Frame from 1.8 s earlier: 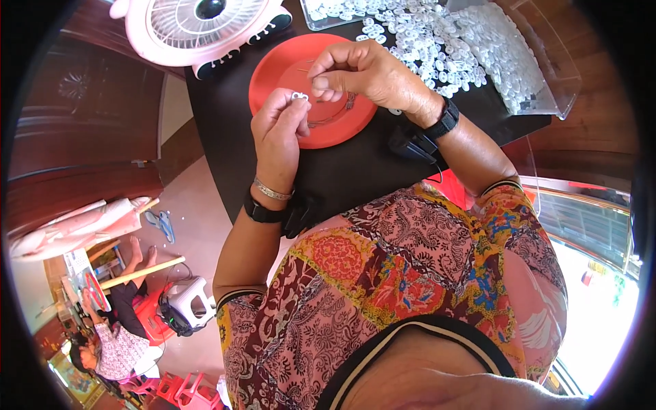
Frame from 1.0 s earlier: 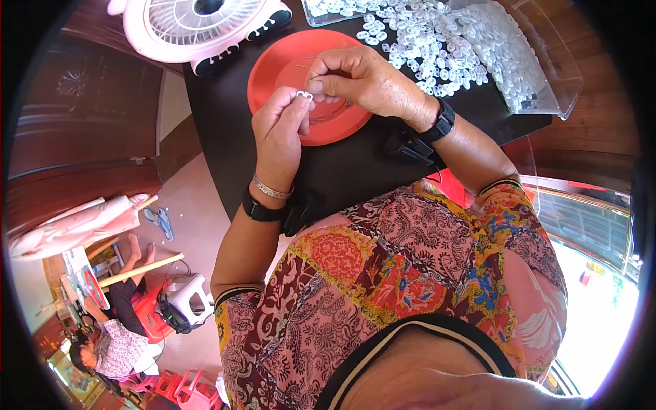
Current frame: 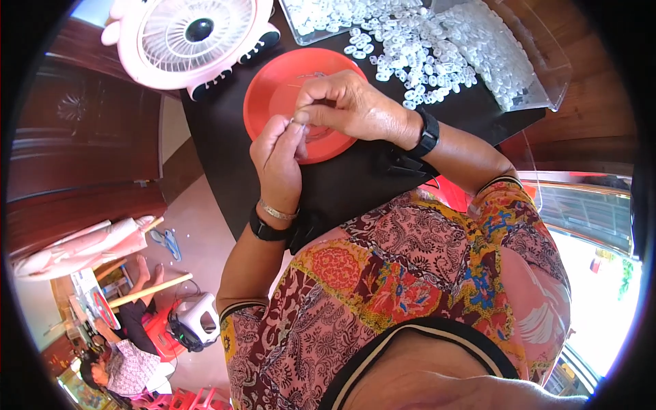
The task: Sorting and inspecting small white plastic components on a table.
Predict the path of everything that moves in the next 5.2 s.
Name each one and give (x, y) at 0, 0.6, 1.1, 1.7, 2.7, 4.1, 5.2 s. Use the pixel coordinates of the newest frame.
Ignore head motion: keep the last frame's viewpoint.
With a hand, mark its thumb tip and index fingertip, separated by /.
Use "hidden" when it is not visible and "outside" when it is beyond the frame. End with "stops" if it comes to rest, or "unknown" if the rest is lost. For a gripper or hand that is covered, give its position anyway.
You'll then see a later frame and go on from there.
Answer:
white plastic cord-lock insert: (297, 121) (294, 121) (276, 129) (258, 126) (276, 123) (276, 121) (298, 119)
small metal spring: hidden hidden hidden hidden (275, 117) (275, 113) (302, 113)
left hand: (296, 122)/(305, 133) (291, 123)/(301, 134) (270, 129)/(281, 134) (253, 128)/(265, 131) (271, 123)/(280, 129) (273, 123)/(285, 128) (293, 120)/(300, 131)
right hand: (302, 119)/(305, 120) (309, 129)/(316, 123) (315, 130)/(318, 126) (333, 354)/(330, 322) (411, 37)/(414, 34) (354, 67)/(354, 60) (343, 20)/(336, 11)

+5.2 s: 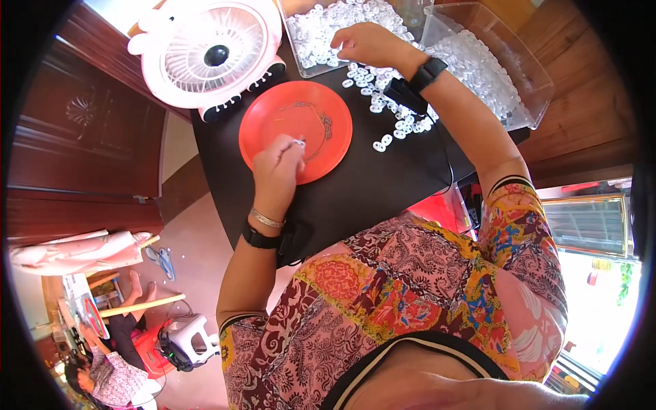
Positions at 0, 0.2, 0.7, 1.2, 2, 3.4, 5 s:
white plastic cord-lock insert: (299, 143) (314, 152) (315, 151) (287, 139) (288, 137) (292, 140) (290, 143)
small metal spring: (302, 138) (317, 148) (318, 145) (288, 133) hidden (293, 133) hidden
white oval two-hole plastic shell: hidden hidden hidden (295, 118) (292, 128) (302, 122) (293, 137)
left hand: (295, 144)/(300, 155) (312, 156)/(313, 165) (313, 154)/(317, 165) (282, 141)/(298, 148) (281, 141)/(298, 144) (290, 141)/(295, 153) (292, 145)/(298, 156)
right hand: (340, 55)/(335, 47) (325, 53)/(318, 49) (318, 49)/(314, 46) (303, 117)/(293, 112) (302, 133)/(288, 128) (306, 116)/(298, 115) (302, 145)/(294, 137)

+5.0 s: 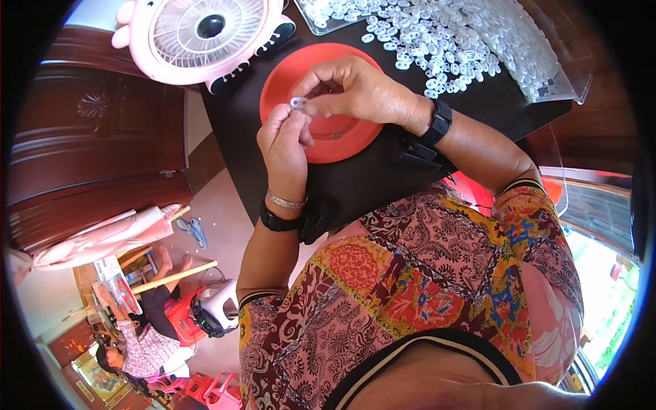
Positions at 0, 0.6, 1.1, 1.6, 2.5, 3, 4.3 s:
left hand: (298, 111)/(306, 122) (292, 102)/(309, 105) (283, 115)/(305, 128) (287, 112)/(302, 121) (295, 115)/(309, 117) (311, 115)/(321, 123) (329, 125)/(337, 133)
right hand: (308, 111)/(299, 103) (309, 120)/(302, 101) (304, 130)/(312, 117) (305, 128)/(308, 115) unknown

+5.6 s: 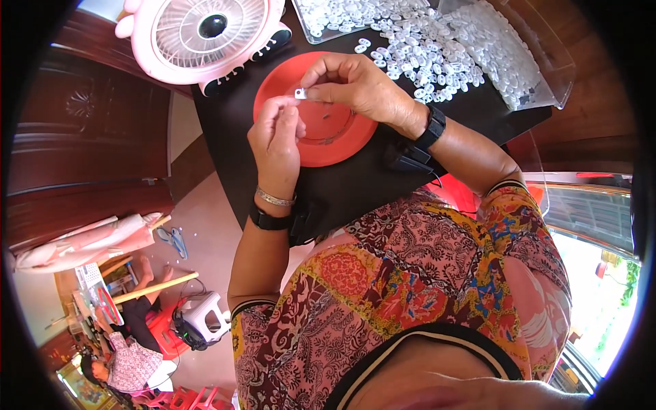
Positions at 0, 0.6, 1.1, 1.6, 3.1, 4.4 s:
white plastic cord-lock insert: (300, 93) (292, 106) (269, 107) (273, 104) (281, 108) (292, 115)
left hand: (291, 106)/(298, 102) (289, 106)/(300, 115) (268, 110)/(277, 115) (269, 107)/(279, 112) (279, 108)/(287, 114) (294, 116)/(295, 129)
right hand: (311, 92)/(306, 88) (307, 113)/(301, 107) (326, 111)/(320, 106) (328, 141)/(326, 139) (301, 81)/(295, 87) (293, 109)/(298, 111)

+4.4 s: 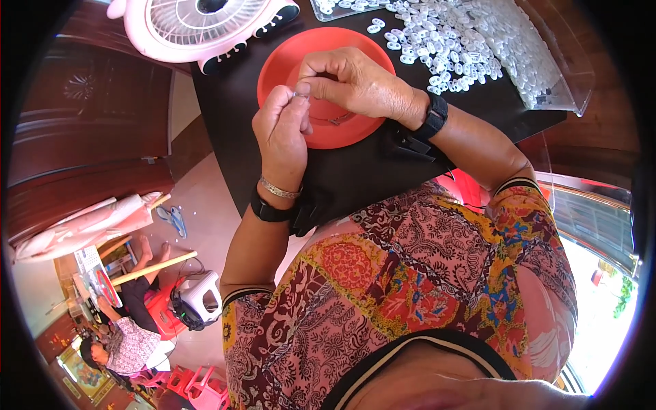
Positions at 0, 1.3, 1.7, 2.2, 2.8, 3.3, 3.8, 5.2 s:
white plastic cord-lock insert: (300, 94) (286, 82) (289, 83) (281, 84) (297, 85) stops
white oval two-hole plastic shell: hidden (340, 59) (323, 59) (299, 81) (308, 63) (303, 68) (305, 73) (296, 76)
small metal spring: hidden (288, 74) (292, 76) (282, 75) (300, 78) (303, 82) (295, 81) hidden
left hand: (303, 96)/(303, 110) (282, 84)/(292, 91) (286, 86)/(299, 93) (272, 88)/(287, 96) (294, 88)/(303, 97) (295, 91)/(308, 96) (289, 90)/(302, 97) (294, 88)/(302, 97)
right hand: (302, 88)/(307, 91) (345, 60)/(348, 54) (327, 63)/(319, 62) (309, 87)/(292, 82) (316, 64)/(300, 60) (307, 71)/(291, 64) (308, 70)/(303, 70) (306, 75)/(297, 71)

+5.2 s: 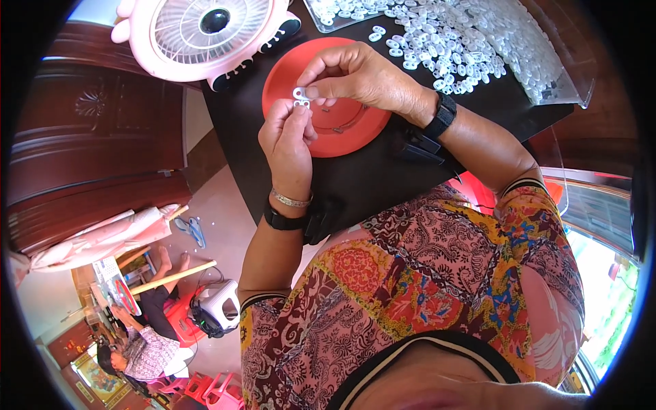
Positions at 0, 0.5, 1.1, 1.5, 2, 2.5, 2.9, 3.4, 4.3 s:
white oval two-hole plastic shell: (300, 93) (297, 96) (306, 102) (310, 102) hidden hidden hidden hidden hidden
left hand: (299, 105)/(308, 113) (294, 105)/(307, 110) (296, 102)/(317, 104) (293, 103)/(316, 104) (295, 109)/(316, 108) (307, 108)/(326, 107) (314, 110)/(331, 111) (324, 118)/(339, 117) (307, 104)/(327, 100)
right hand: (309, 93)/(301, 88) (311, 110)/(297, 98) (311, 120)/(299, 98) (314, 119)/(305, 102) (319, 119)/(312, 108) unknown

